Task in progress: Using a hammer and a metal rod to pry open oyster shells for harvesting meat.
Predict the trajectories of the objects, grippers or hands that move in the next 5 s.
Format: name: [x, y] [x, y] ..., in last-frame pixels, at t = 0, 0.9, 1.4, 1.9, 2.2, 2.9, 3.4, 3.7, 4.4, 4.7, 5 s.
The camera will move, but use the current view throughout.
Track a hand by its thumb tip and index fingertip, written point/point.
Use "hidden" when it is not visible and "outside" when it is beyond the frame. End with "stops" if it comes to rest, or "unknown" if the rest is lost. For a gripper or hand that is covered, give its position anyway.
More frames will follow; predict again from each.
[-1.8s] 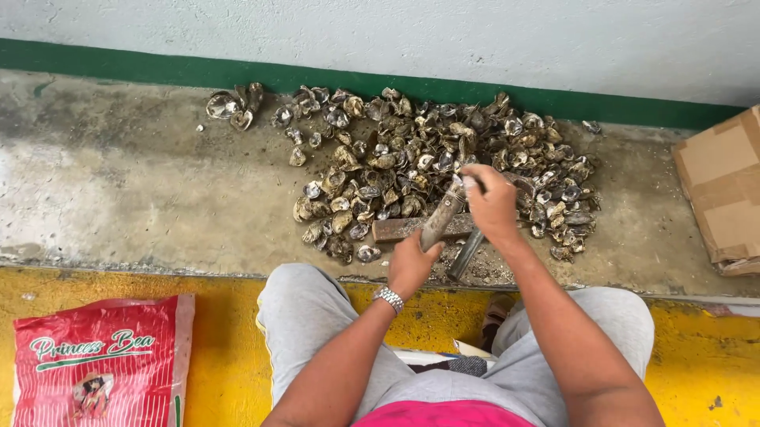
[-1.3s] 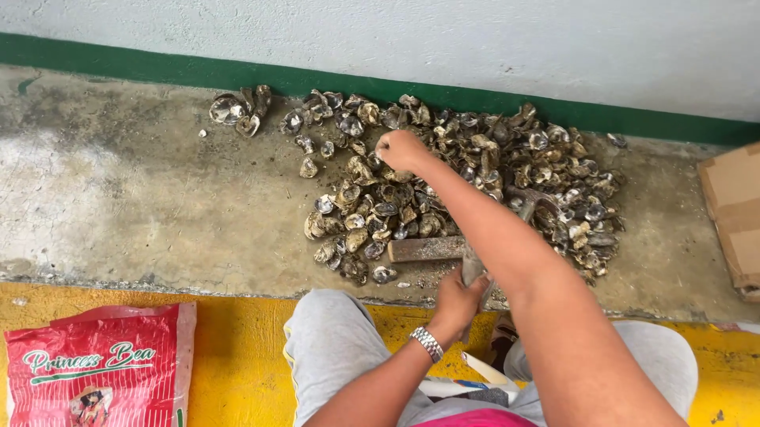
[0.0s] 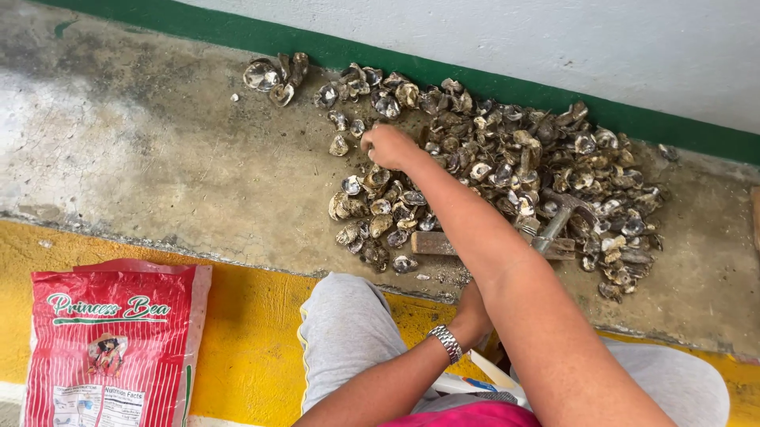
metal claw hammer: [551, 231] [551, 231] [551, 231] [551, 231] [551, 231] [551, 231] [559, 253] [568, 252] [566, 269] [542, 286] [540, 282]
thick rod-shaped punch tool: [526, 231] [528, 230] [530, 234] [529, 227] [502, 272] [464, 226] [477, 259] [477, 263] [482, 261] [475, 265] [473, 263]
tan oyster shell: hidden hidden hidden hidden [386, 172] [520, 237] [508, 266] stops
left hand: [510, 292]/[502, 284] [510, 296]/[499, 299] [517, 296]/[503, 294] [510, 290]/[499, 282] [518, 285]/[505, 273] [477, 259]/[468, 255] [472, 291]/[454, 274] stops
right hand: [376, 154]/[366, 152] [391, 166]/[373, 163] [398, 171]/[376, 171] [400, 171]/[382, 171] [402, 174]/[393, 174] [529, 250]/[524, 240] [560, 264]/[579, 263] [555, 257]/[552, 258] [590, 348]/[606, 303] [569, 356]/[586, 315] [567, 349]/[580, 308]

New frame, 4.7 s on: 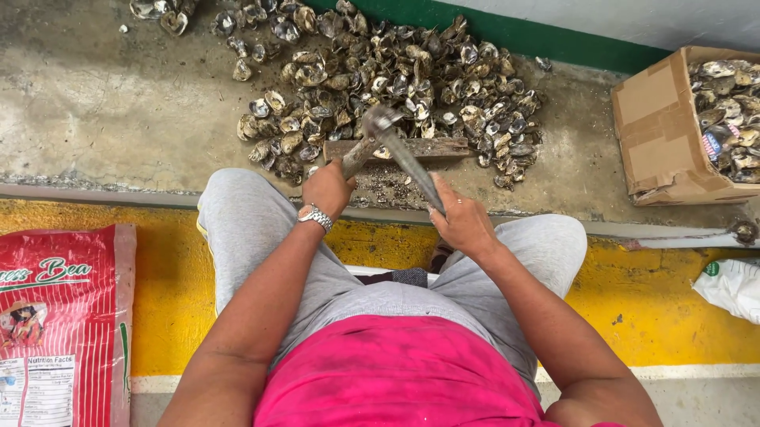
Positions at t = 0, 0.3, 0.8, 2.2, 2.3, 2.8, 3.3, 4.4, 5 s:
metal claw hammer: [404, 154] [404, 154] [455, 141] [446, 141] stops
thick rod-shaped punch tool: [357, 157] [357, 155] [360, 152] [356, 124] [359, 126] [364, 130] [385, 139] [411, 151] [407, 147]
tan oyster shell: [381, 152] [381, 152] [381, 152] [508, 88] [703, 24] hidden hidden hidden hidden
left hand: [354, 181]/[339, 173] [354, 180]/[340, 172] [356, 183]/[339, 166] [358, 153]/[343, 144] [359, 155]/[346, 145] [363, 159]/[351, 147] [377, 168]/[368, 158] [392, 189]/[385, 177] [385, 171]/[377, 165]
right hand: [432, 210]/[438, 170] [433, 207]/[438, 170] [448, 145]/[442, 146] [508, 94]/[514, 83] [612, 86]/[622, 78] [484, 100]/[483, 90] [407, 98]/[404, 83] [225, 105]/[224, 100] [236, 120]/[232, 115]

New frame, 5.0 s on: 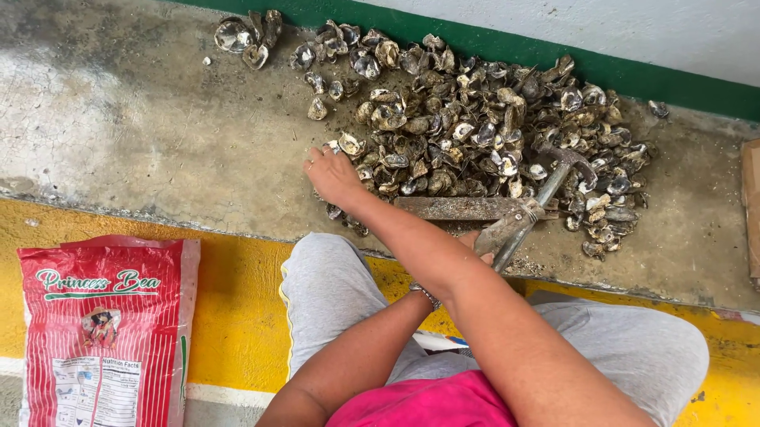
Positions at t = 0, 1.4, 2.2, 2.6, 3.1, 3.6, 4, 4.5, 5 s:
metal claw hammer: [539, 202] [534, 199] [534, 207] [509, 220] [501, 229] [496, 217] [541, 188] stops
thick rod-shaped punch tool: [505, 228] [444, 215] [446, 223] [448, 220] [447, 224] [445, 222] [449, 212] [464, 213] [441, 194]
round white oyster shell: hidden [488, 223] [488, 223] [488, 223] [488, 223] [488, 223] [488, 223] [515, 209] [534, 212]
left hand: [477, 252]/[465, 240] [430, 248]/[417, 222] [433, 252]/[417, 235] [433, 252]/[418, 241] [437, 253]/[421, 247] [434, 249]/[420, 239] [435, 246]/[421, 223] [445, 239]/[432, 233] [444, 223]/[427, 203]
right hand: [319, 176]/[314, 169] [532, 217]/[534, 216] [557, 288]/[570, 257] [542, 306]/[567, 271] [539, 300]/[554, 268] [526, 286]/[537, 254] [549, 200]/[541, 199] [518, 201]/[516, 187] [539, 201]/[532, 187]

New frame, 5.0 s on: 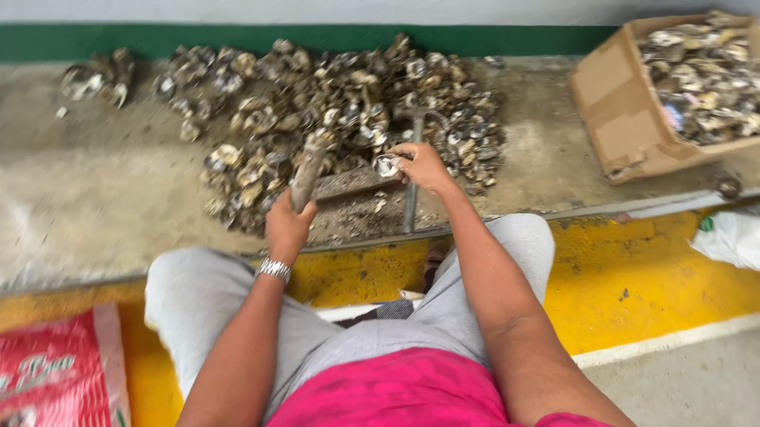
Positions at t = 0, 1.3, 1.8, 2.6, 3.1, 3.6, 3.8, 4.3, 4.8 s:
thick rod-shaped punch tool: [306, 174] [350, 206] [350, 200] [349, 192] [349, 192] [350, 191] [350, 191] [358, 205] [330, 190]
oval gray-white oyster shell: hidden hidden hidden hidden [105, 33] [105, 33] [105, 33] [105, 33] [154, 69]
large dark pearly oyster shell: [82, 82] [82, 82] [82, 82] [186, 125] hidden hidden hidden hidden hidden
small brown-rimmed oyster shell: [115, 95] [115, 95] [98, 85] hidden hidden hidden hidden hidden hidden
left hand: [316, 199]/[299, 186] [360, 216]/[351, 208] [354, 222]/[355, 214] [352, 208]/[343, 208] [348, 209]/[339, 209] [342, 208]/[335, 206] [349, 212]/[339, 209] [355, 219]/[346, 219] [349, 211]/[340, 206]
right hand: [399, 158]/[391, 148] [235, 137]/[232, 132] [114, 110]/[100, 84] [208, 142]/[202, 130] [141, 101]/[132, 86] [119, 99]/[112, 76] [186, 140]/[163, 116] [190, 94]/[201, 100] [186, 86]/[175, 77]

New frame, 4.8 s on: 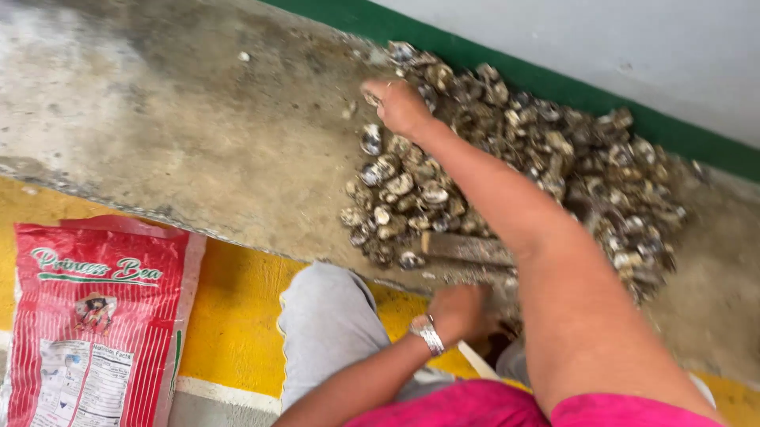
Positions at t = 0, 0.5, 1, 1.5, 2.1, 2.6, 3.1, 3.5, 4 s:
metal claw hammer: [578, 243] [578, 243] [556, 253] [581, 282] [529, 328] [584, 299] [577, 268] [594, 275] [594, 275]
thick rod-shaped punch tool: [487, 293] [465, 264] [458, 278] [463, 284] [464, 286] [468, 283] [465, 282] [467, 284] [480, 289]
oval gray-white oyster shell: [373, 96] [439, 199] [490, 279] [490, 279] [490, 279] [490, 279] [490, 279] [490, 279] [520, 273]
left hand: [496, 321]/[482, 304] [457, 300]/[435, 279] [445, 312]/[426, 283] [445, 315]/[431, 281] [445, 312]/[429, 296] [446, 311]/[434, 287] [445, 313]/[436, 281] [447, 313]/[438, 282] [455, 316]/[453, 289]
right hand: [380, 104]/[372, 89] [514, 266]/[509, 259] [542, 299]/[555, 291] [586, 390]/[601, 355] outside/[582, 400] [570, 366]/[576, 337] [551, 295]/[559, 286] [531, 289]/[530, 269] [530, 284]/[530, 260]

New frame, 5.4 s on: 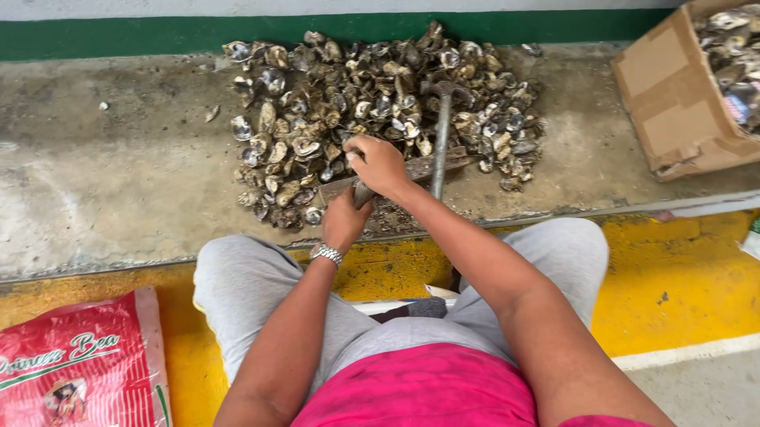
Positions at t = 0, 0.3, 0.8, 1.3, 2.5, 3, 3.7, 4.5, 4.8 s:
metal claw hammer: [442, 139] [442, 139] [442, 139] [442, 139] [444, 141] [451, 143] [422, 176] [442, 140] [445, 146]
thick rod-shaped punch tool: [362, 190] [382, 161] [375, 159] [375, 162] [358, 178] [360, 186] [364, 178] stops
pale ridged oyster shell: [259, 144] [259, 144] [259, 144] [236, 143] [393, 174] stops
left hand: [370, 204]/[357, 194] [374, 204]/[365, 206] [367, 199]/[360, 204] [369, 204]/[361, 193] [349, 211]/[334, 195] [353, 215]/[337, 199] [356, 213]/[337, 208] [348, 209]/[337, 193] [350, 209]/[338, 184]
right hand: [352, 154]/[349, 148] [282, 139]/[269, 130] [288, 139]/[278, 140] [252, 141]/[239, 125] [423, 169]/[427, 152] [446, 175]/[446, 167] [457, 246]/[459, 209] [437, 168]/[444, 158] [417, 158]/[423, 141]

